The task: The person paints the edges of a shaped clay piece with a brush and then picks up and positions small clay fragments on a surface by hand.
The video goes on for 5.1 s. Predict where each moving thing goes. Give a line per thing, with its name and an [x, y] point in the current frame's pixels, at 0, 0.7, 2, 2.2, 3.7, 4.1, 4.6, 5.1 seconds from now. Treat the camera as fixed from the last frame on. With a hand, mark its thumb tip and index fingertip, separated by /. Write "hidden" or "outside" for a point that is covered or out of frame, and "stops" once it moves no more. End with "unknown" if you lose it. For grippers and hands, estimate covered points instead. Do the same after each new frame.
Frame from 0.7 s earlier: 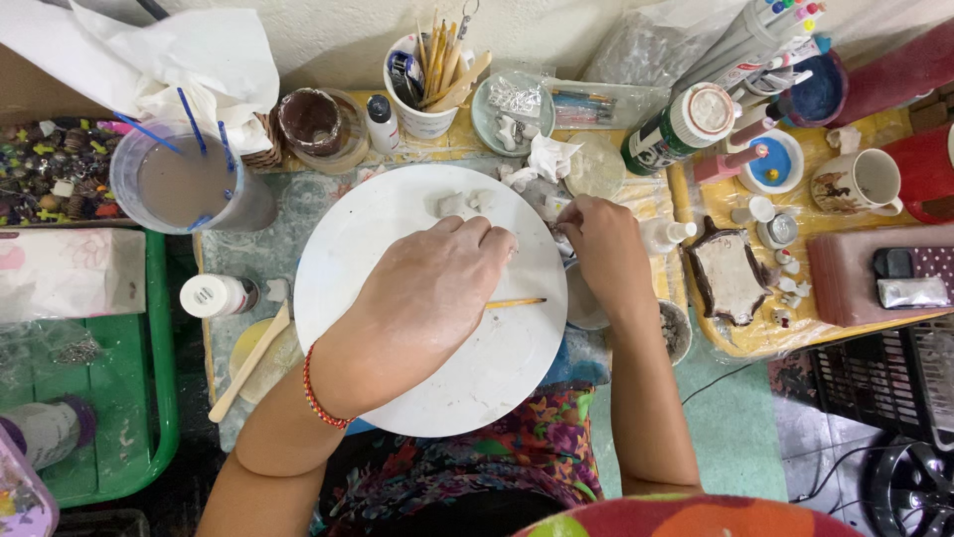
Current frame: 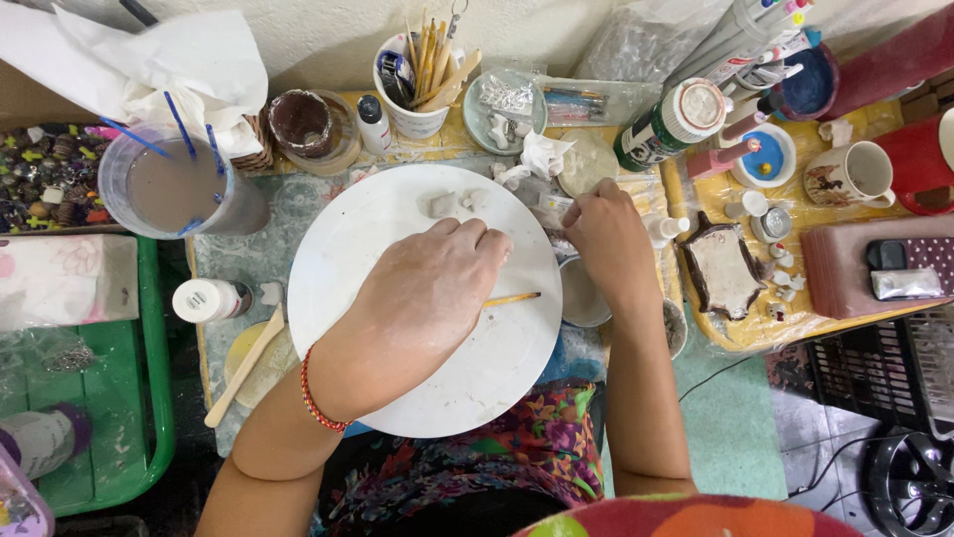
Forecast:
crumpled clay-stained tissue: [553, 210] [770, 323] hidden hidden hidden hidden hidden hidden
left hand: [474, 294]/[488, 259] [585, 417]/[631, 376] [703, 356]/[710, 344] [760, 398]/[771, 384] [364, 140]/[448, 144] [379, 141]/[433, 160] [377, 136]/[424, 156] [437, 133]/[461, 169]
right hand: [570, 229]/[571, 223] [787, 338]/[809, 326] [719, 348]/[717, 337] [789, 418]/[798, 410] [428, 203]/[424, 181] [409, 171]/[404, 156] [387, 150]/[398, 138] [425, 143]/[439, 128]

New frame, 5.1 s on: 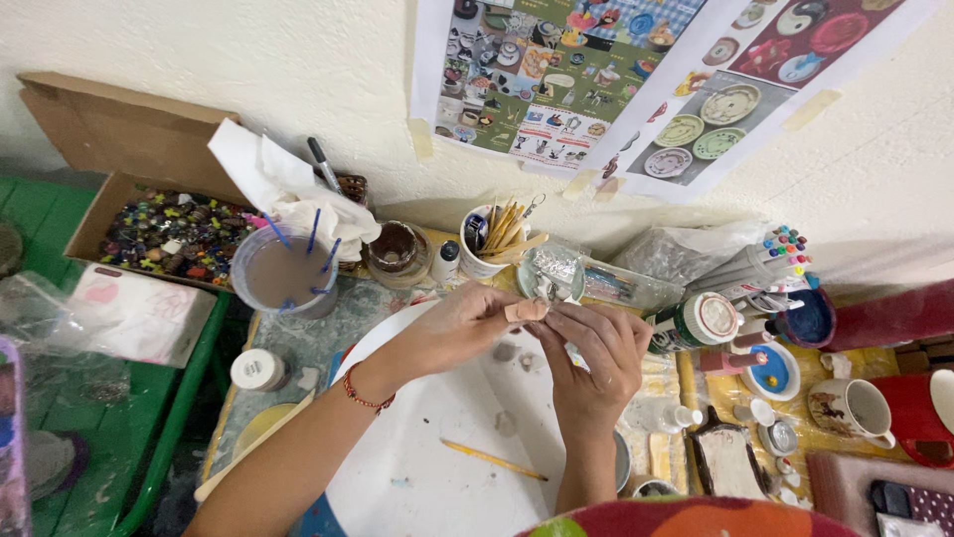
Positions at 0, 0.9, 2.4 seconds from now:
left hand: [541, 313]/[542, 340] [532, 288]/[526, 330] [593, 353]/[574, 362]
right hand: [533, 320]/[551, 315] [535, 318]/[547, 321] [718, 484]/[737, 504]

